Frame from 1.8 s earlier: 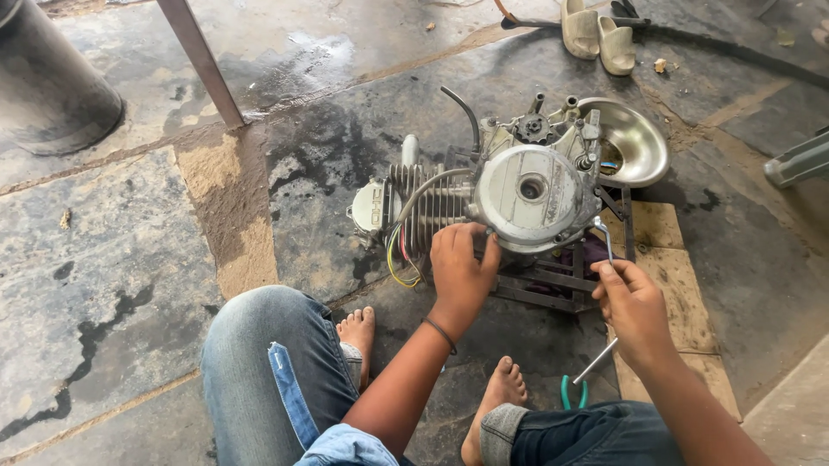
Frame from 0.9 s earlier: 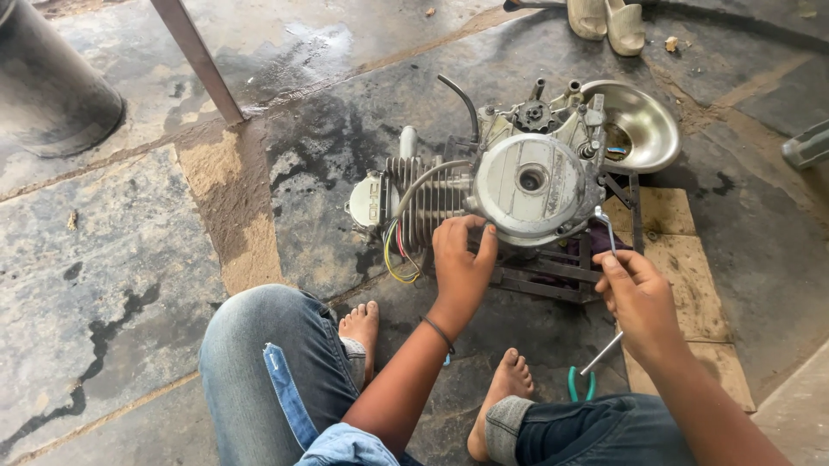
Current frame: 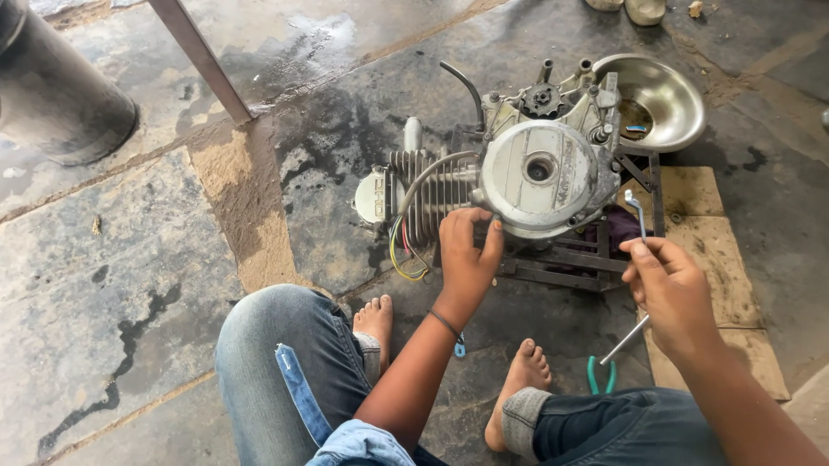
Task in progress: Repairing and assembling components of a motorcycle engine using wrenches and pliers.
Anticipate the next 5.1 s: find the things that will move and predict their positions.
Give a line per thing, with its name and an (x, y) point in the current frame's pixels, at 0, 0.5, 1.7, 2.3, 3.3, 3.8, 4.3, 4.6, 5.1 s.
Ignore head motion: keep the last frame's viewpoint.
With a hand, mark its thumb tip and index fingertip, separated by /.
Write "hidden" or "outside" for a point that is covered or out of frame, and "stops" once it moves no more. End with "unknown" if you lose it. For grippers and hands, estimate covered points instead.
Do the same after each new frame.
silver ring wrench: (642, 230) (638, 231) (629, 221) (628, 221) (639, 219) (635, 217) (674, 207) (655, 211) (654, 220)
left hand: (496, 225)/(486, 216) (500, 224)/(488, 214) (498, 221)/(484, 214) (499, 219)/(487, 210) (504, 218)/(492, 209) (509, 219)/(498, 206) (517, 221)/(500, 207) stops
right hand: (638, 248)/(624, 248) (633, 247)/(620, 247) (624, 239)/(612, 239) (623, 240)/(612, 239) (634, 238)/(622, 237) (626, 232)/(617, 234) (671, 219)/(658, 223) (653, 226)/(653, 223) (649, 234)/(649, 229)

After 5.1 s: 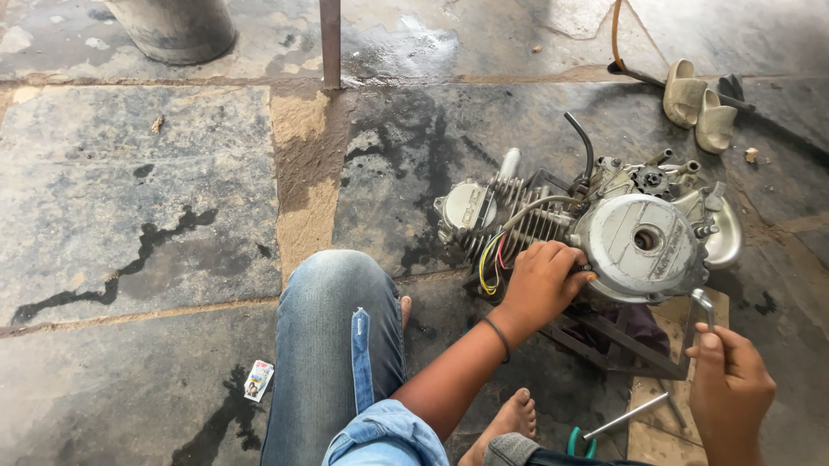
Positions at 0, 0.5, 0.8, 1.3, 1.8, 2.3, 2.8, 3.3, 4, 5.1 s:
silver ring wrench: (711, 325) (704, 324) (693, 316) (700, 324) (698, 323) (687, 322) (685, 326) (688, 322) (691, 323) (680, 325)
right hand: (704, 336)/(701, 332) (703, 332)/(702, 330) (689, 325)/(688, 322) (695, 333)/(684, 327) (695, 333)/(683, 328) (686, 335)/(675, 328) (685, 338)/(674, 331) (688, 337)/(678, 328) (691, 336)/(680, 327) (685, 340)/(675, 333)

